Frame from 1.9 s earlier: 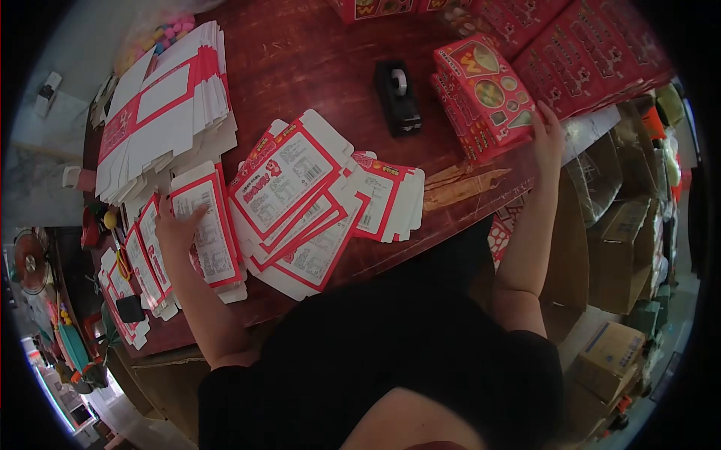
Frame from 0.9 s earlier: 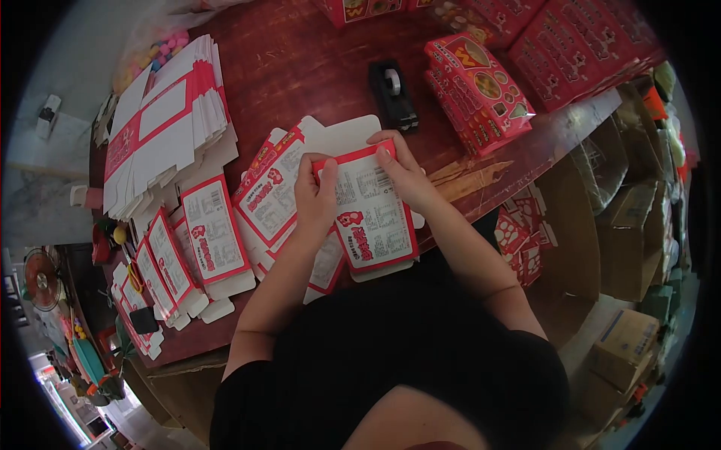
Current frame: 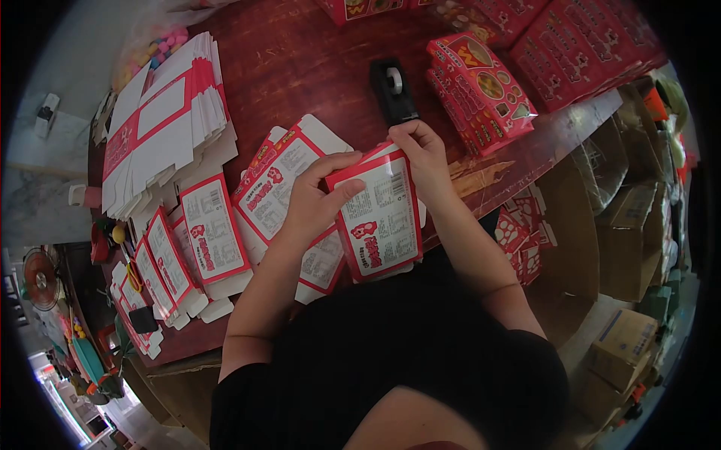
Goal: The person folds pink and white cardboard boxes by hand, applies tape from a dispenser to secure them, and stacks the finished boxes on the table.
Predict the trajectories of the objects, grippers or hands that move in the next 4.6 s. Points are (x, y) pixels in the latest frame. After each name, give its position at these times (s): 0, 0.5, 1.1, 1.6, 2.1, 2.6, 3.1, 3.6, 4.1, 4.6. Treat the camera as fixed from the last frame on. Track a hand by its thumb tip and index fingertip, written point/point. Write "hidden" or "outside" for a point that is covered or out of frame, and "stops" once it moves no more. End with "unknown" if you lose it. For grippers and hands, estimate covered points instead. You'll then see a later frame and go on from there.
pink and white cardboard box: (379, 214) (343, 159) (367, 199) (374, 224) (373, 228) (370, 226) (361, 217) (336, 195) (345, 195) (337, 223)
left hand: (360, 178)/(359, 156) (262, 147)/(262, 143) (355, 196)/(341, 174) (338, 181)/(331, 157) (332, 176)/(319, 163) (319, 153)/(323, 155) (317, 173)/(315, 171) (278, 144)/(285, 155) (288, 141)/(294, 151) (330, 149)/(330, 157)
right hand: (395, 132)/(394, 136) (413, 147)/(405, 131) (388, 189)/(382, 145) (392, 163)/(384, 151) (392, 163)/(393, 152) (371, 146)/(377, 144) (415, 127)/(401, 120) (414, 108)/(416, 110) (416, 123)/(414, 124) (385, 161)/(364, 119)

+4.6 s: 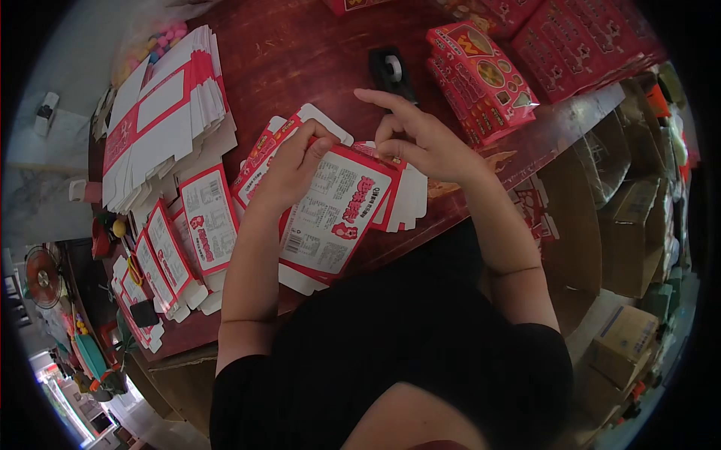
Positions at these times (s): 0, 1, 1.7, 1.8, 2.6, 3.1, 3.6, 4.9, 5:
pink and white cardboard box: (336, 210) (319, 161) (321, 125) (322, 125) (331, 125) (366, 109) (488, 58) stops
pink and white cardboard box: (208, 219) (208, 219) (208, 219) (208, 219) (208, 219) (208, 219) (216, 222) (368, 201) (368, 201)
left hand: (327, 135)/(328, 144) (238, 135)/(248, 134) (245, 144)/(255, 132) (246, 146)/(256, 132) (254, 144)/(270, 133) (354, 201)/(316, 130) (204, 210)/(187, 202) (332, 131)/(325, 130) (336, 139)/(331, 131)
right hand: (383, 147)/(361, 104) (414, 99)/(415, 97) (417, 116)/(416, 115) (415, 119)/(414, 110) (409, 118)/(395, 103) (443, 109)/(438, 81) (551, 82)/(562, 72) (376, 134)/(381, 125) (377, 128)/(380, 121)

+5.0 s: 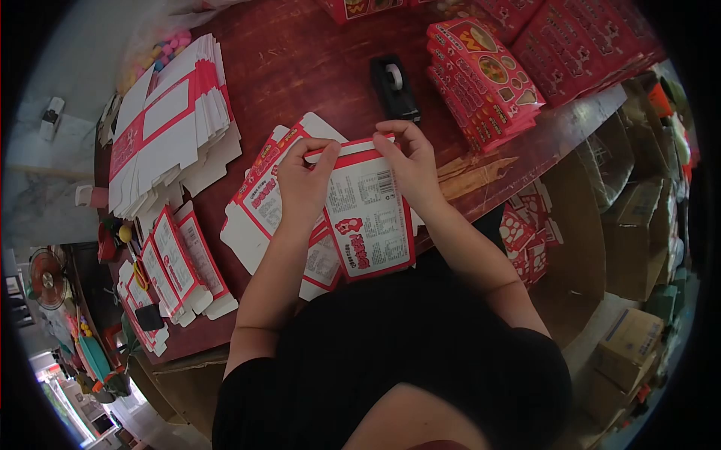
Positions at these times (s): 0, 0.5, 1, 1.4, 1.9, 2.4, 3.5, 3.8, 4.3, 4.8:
pink and white cardboard box: (367, 210) (363, 217) (369, 122) (364, 196) (367, 223) (366, 220) (332, 192) (340, 189) (339, 211) (343, 211)
left hand: (337, 149)/(332, 142) (334, 179)/(336, 162) (321, 173)/(281, 148) (357, 190)/(335, 163) (324, 169)/(314, 161) (333, 147)/(324, 147) (271, 150)/(282, 149) (279, 145)/(289, 148) (329, 144)/(330, 148) (338, 156)/(337, 153)
right hand: (377, 139)/(380, 131) (384, 156)/(376, 151) (400, 153)/(392, 133) (378, 160)/(403, 107) (396, 153)/(386, 150) (377, 142)/(380, 136) (417, 111)/(418, 111) (413, 121)/(412, 122) (382, 160)/(361, 124) (360, 150)/(341, 144)

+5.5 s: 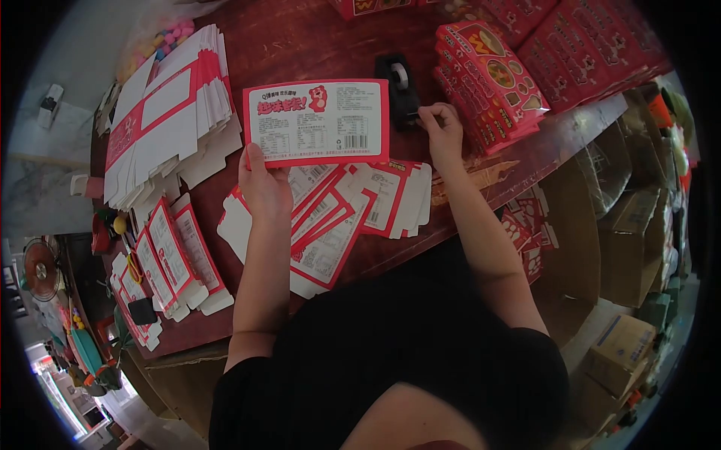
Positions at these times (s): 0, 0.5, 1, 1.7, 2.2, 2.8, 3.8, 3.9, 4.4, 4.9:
pink and white cardboard box: (317, 123) (323, 125) (342, 132) (420, 72) (499, 62) stops
pink and white cardboard box: (170, 247) (170, 247) (170, 247) (170, 247) (169, 247) (313, 181) (372, 210) (373, 208) (365, 214) (381, 119)
left hand: (247, 145)/(260, 136) (250, 145)/(264, 137) (263, 143)/(283, 132) (291, 164)/(260, 138) (174, 231)/(156, 226) (304, 223)/(292, 181) (341, 146)/(329, 139) (338, 144)/(333, 139) (329, 164)/(333, 157) (324, 173)/(286, 143)
right hand: (423, 109)/(423, 114) (421, 127)/(420, 107) (413, 127)/(397, 110) (506, 101)/(509, 72) (551, 96)/(555, 86) (331, 214)/(369, 121) (385, 143)/(386, 134) (389, 137)/(387, 132) (403, 138)/(379, 141) (401, 149)/(400, 126)

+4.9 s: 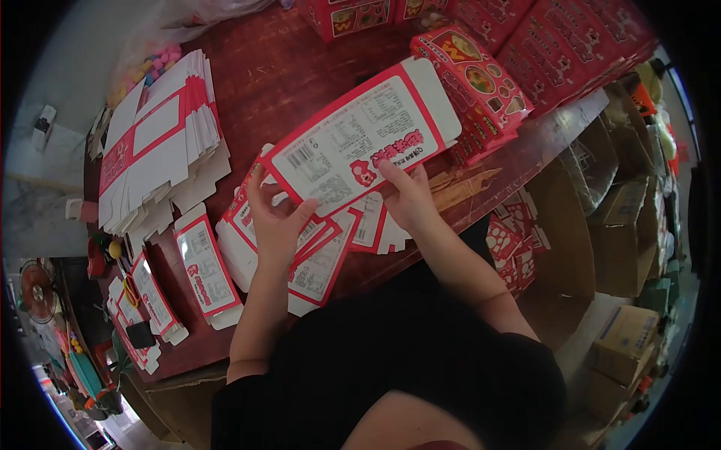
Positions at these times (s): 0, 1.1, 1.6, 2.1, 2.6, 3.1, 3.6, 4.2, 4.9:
pink and white cardboard box: (358, 141) (356, 244) (352, 237) (320, 219) (317, 214) (315, 237) (328, 234) (302, 158) (304, 153)
left hand: (309, 194)/(272, 167) (320, 193)/(309, 186) (313, 175)/(314, 176) (262, 175)/(270, 175) (254, 171)/(264, 171) (312, 174)/(309, 175) (324, 176)/(322, 175) (228, 169)/(240, 162) (235, 177)/(248, 167)
right hand: (380, 167)/(380, 145) (373, 180)/(373, 173) (360, 164)/(362, 162) (404, 124)/(404, 120) (402, 130)/(402, 131) (364, 183)/(347, 149) (335, 171)/(322, 159) (396, 124)/(398, 124) (394, 151)/(393, 140)

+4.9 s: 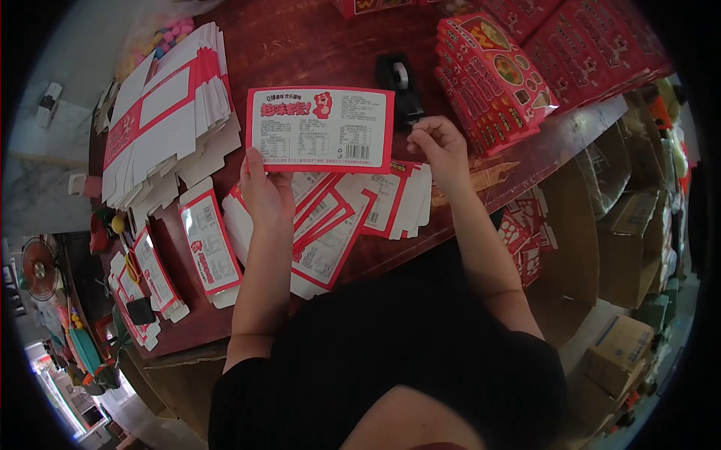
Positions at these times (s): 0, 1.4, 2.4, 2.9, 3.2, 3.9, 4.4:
pink and white cardboard box: (320, 129) (529, 56) (515, 58) stops
pink and white cardboard box: (210, 242) (219, 239) (274, 222) (371, 207) (371, 208) (374, 214) (335, 142)
left hand: (246, 151)/(260, 141) (214, 196)/(180, 182) (254, 235)/(222, 179) (345, 161)/(332, 148) (340, 158)/(335, 148) (350, 174)/(351, 157) (252, 145)/(251, 142)
right hand: (415, 134)/(416, 123) (579, 91)/(582, 85) (358, 196)/(383, 111) (391, 148)/(401, 115) (385, 150)/(388, 130) (391, 129)/(385, 138) (401, 182)/(398, 148)

